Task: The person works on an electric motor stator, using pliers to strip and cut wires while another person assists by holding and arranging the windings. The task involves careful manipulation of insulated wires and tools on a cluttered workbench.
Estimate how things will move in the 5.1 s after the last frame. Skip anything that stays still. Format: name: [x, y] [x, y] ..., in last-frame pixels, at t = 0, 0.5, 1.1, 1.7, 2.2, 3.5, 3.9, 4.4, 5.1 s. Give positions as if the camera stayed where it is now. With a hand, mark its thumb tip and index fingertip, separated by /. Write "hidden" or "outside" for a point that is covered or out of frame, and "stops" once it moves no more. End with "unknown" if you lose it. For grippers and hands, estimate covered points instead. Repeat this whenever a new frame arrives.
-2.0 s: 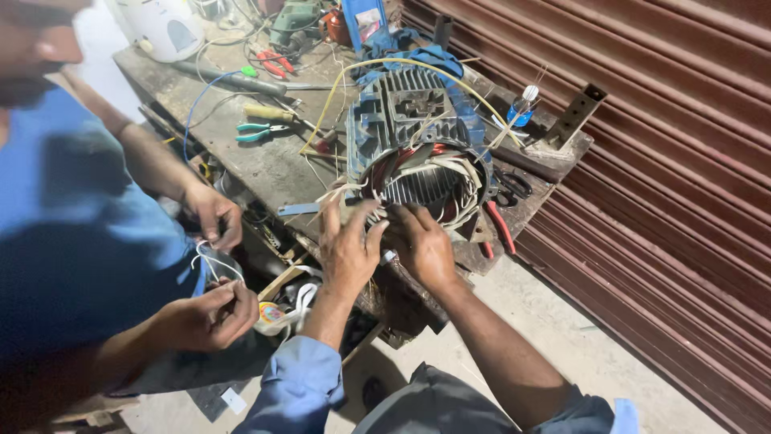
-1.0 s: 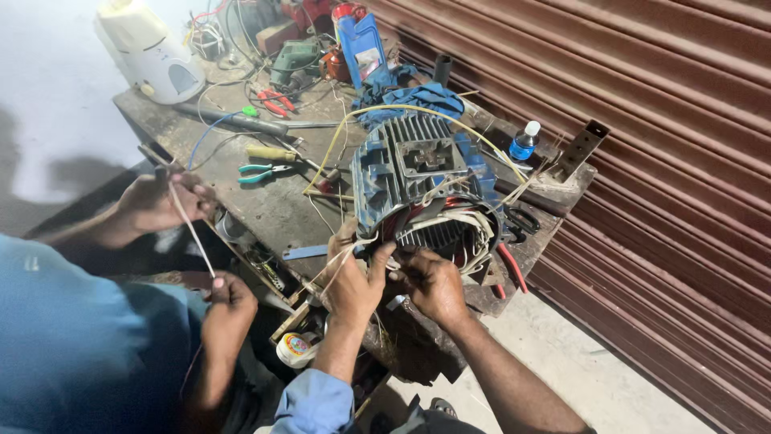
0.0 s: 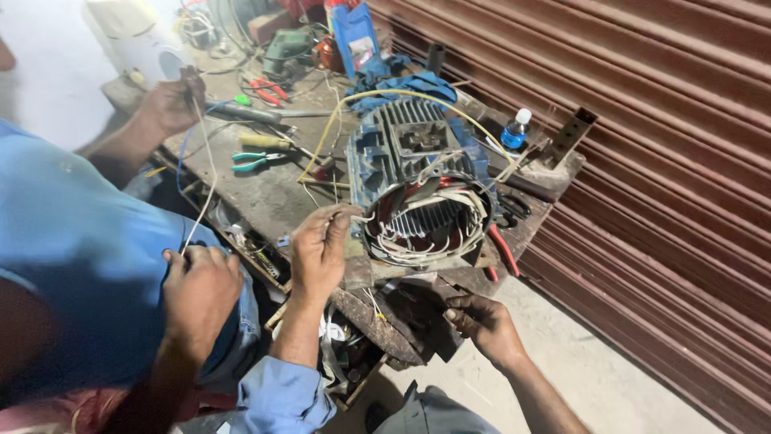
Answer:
length of white insulated wire: [311, 197] [311, 197] [311, 197] [311, 197] [313, 191] [313, 310] [275, 382] [353, 315] [449, 235]
cream-sleeved motor leads joined in a V: hidden hidden hidden hidden hidden [433, 193] [433, 193] [433, 193] [459, 226]
cream-sleeved motor lead with bare copper end: [354, 218] [344, 234] [349, 218] stops
left hand: [345, 215]/[355, 210] [347, 245]/[338, 221] [316, 327]/[323, 325] [328, 246]/[322, 246] [337, 200]/[323, 205] [342, 350]/[336, 343] [391, 304]/[389, 296] [404, 225]/[424, 220] [455, 241]/[466, 241]
right hand: [451, 315]/[448, 308] [510, 328]/[506, 326] [462, 340]/[459, 332] [459, 340]/[457, 333] [450, 367]/[453, 363] [406, 315]/[401, 301] [415, 297]/[414, 282] [500, 164]/[485, 161] [485, 256]/[477, 255]

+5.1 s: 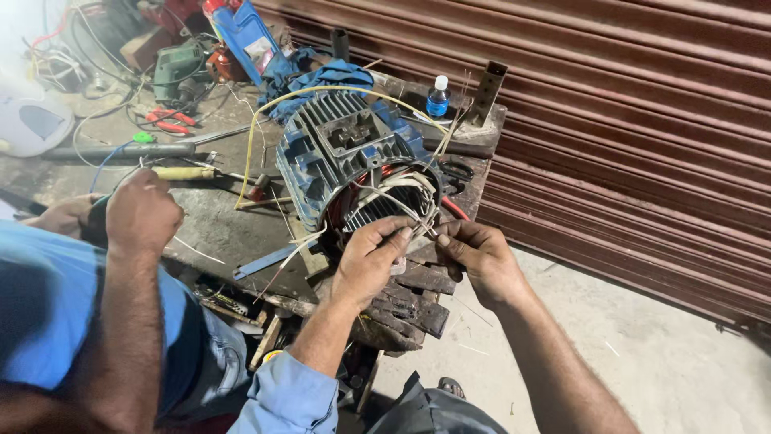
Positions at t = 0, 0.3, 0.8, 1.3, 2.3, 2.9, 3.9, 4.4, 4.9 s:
length of white insulated wire: [404, 241] [413, 229] [367, 311] [357, 313] [380, 265] hidden hidden hidden hidden
cream-sleeved motor leads joined in a V: [410, 215] [409, 207] [388, 209] [390, 205] [395, 206] [400, 210] [392, 206] [400, 209] [392, 206]
left hand: [411, 234]/[421, 230] [416, 219]/[422, 228] [384, 213]/[395, 213] [387, 209]/[397, 203] [391, 223]/[399, 219] [403, 229]/[408, 219] [398, 229]/[408, 221] [402, 229]/[409, 219] [399, 233]/[405, 227]
right hand: [443, 239]/[436, 240] [439, 233]/[437, 239] [423, 241]/[426, 246] [419, 229]/[416, 221] [418, 227]/[418, 220] [419, 228]/[421, 223] [426, 232]/[419, 210] [449, 230]/[464, 220] [428, 233]/[414, 232]

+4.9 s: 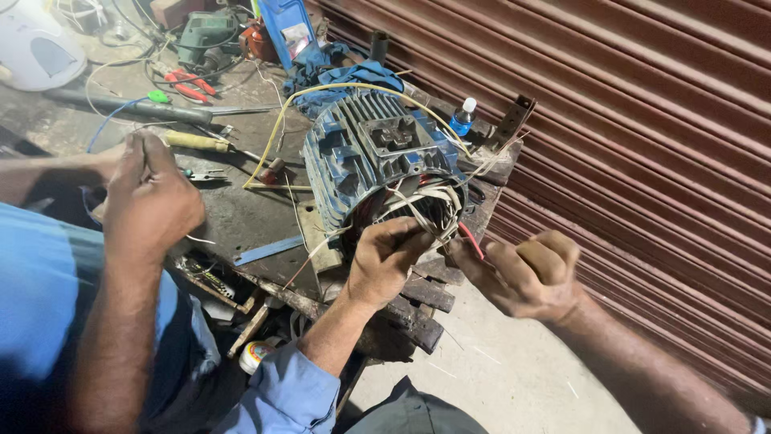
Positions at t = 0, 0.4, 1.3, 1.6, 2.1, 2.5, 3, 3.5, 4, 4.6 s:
left hand: [425, 246]/[433, 242] [431, 241]/[443, 233] [439, 234]/[446, 228] [428, 233]/[442, 226] [441, 234]/[447, 231] [441, 230]/[452, 224] [444, 228]/[450, 222] [443, 233]/[451, 227] [439, 234]/[446, 230] [439, 233]/[441, 226]
right hand: [461, 252]/[454, 250] [470, 250]/[446, 243] [478, 241]/[475, 234] [468, 239]/[466, 223] [485, 237]/[484, 239] [462, 241]/[469, 230] [488, 226]/[498, 219] [456, 234]/[455, 233] [460, 268]/[468, 233] [465, 233]/[462, 231]

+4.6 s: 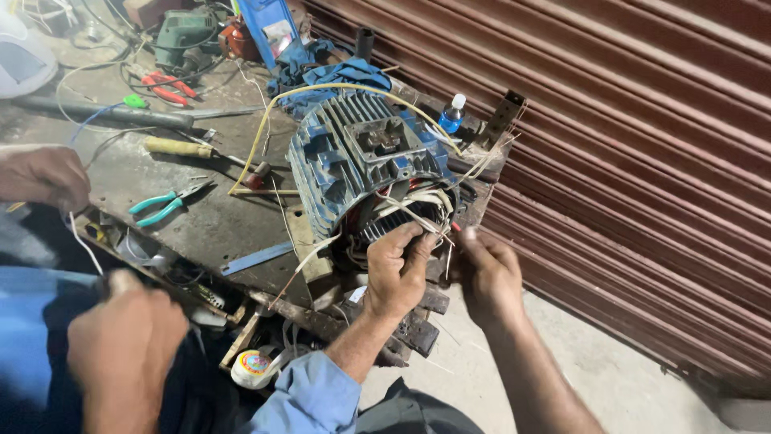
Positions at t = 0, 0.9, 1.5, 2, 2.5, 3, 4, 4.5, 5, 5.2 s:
large red-handled combination pliers: [455, 229] [455, 229] [455, 229] [472, 225] [514, 253] [499, 293] [490, 307] [500, 286] [504, 282] [513, 276]
length of white insulated wire: [341, 313] [343, 315] [385, 321] [419, 325] [403, 339] [401, 341] [394, 346] [390, 349] [403, 339] [408, 335]
cream-sleeved motor leads joined in a V: [420, 222] [424, 222] [418, 223] [436, 223] [424, 232] [418, 236] stops
left hand: [432, 238]/[434, 230] [433, 236]/[437, 232] [429, 238]/[428, 238] [447, 238]/[449, 232] [437, 248]/[439, 244] [430, 251]/[434, 248] [430, 257]/[433, 251] stops
right hand: [459, 236]/[455, 234] [456, 251]/[476, 245] [469, 233]/[472, 229] [463, 252]/[455, 213] [496, 283]/[493, 278] [492, 330]/[489, 314] [497, 381]/[473, 308] [494, 319]/[509, 289] [499, 315]/[511, 260] [504, 307]/[523, 281]

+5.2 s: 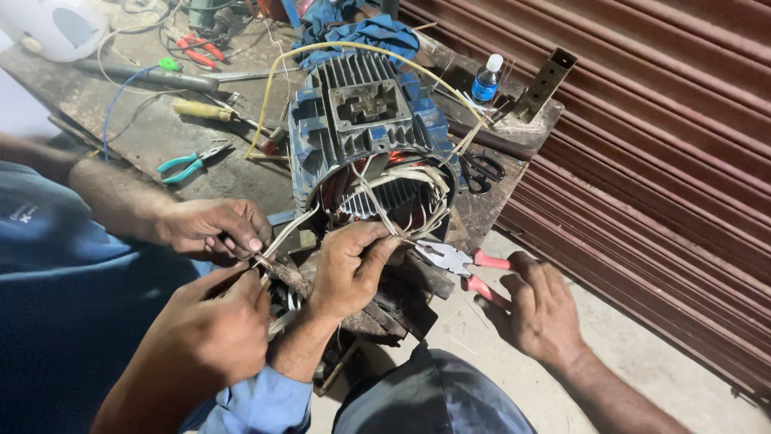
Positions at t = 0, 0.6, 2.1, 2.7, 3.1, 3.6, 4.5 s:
large red-handled combination pliers: [470, 268] [491, 267] [473, 276] [498, 255] [486, 260] [471, 283] [490, 265]
length of white insulated wire: [362, 316] [381, 306] [366, 320] [370, 320] [370, 321] [368, 324] [368, 318]
right hand: [487, 297]/[509, 272] [504, 306]/[507, 266] [513, 315]/[498, 302] [520, 292]/[522, 253] [511, 294]/[518, 266] [506, 339]/[480, 276] [520, 310]/[533, 279]

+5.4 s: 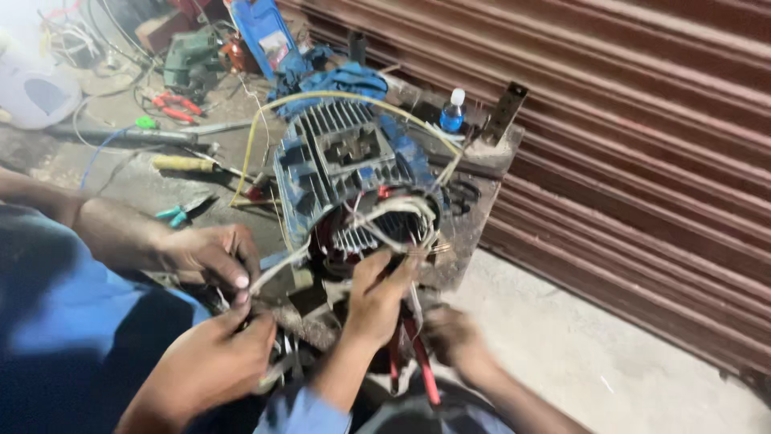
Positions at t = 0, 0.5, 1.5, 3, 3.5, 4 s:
large red-handled combination pliers: [410, 328] [409, 319] [483, 292] [445, 273] [476, 289] [458, 282]
cream-sleeved motor leads joined in a V: [388, 239] [374, 238] [388, 231] [382, 237] [371, 239] [370, 243]
left hand: [411, 251]/[408, 241] [392, 262]/[401, 255] [407, 254]/[414, 245] [398, 261]/[405, 258] [383, 266]/[391, 257] [377, 263]/[378, 260]
right hand: [450, 303]/[423, 304] [430, 355]/[418, 331] [459, 318]/[461, 296] [442, 295]/[459, 281] [474, 313]/[475, 299] [476, 313]/[478, 281]

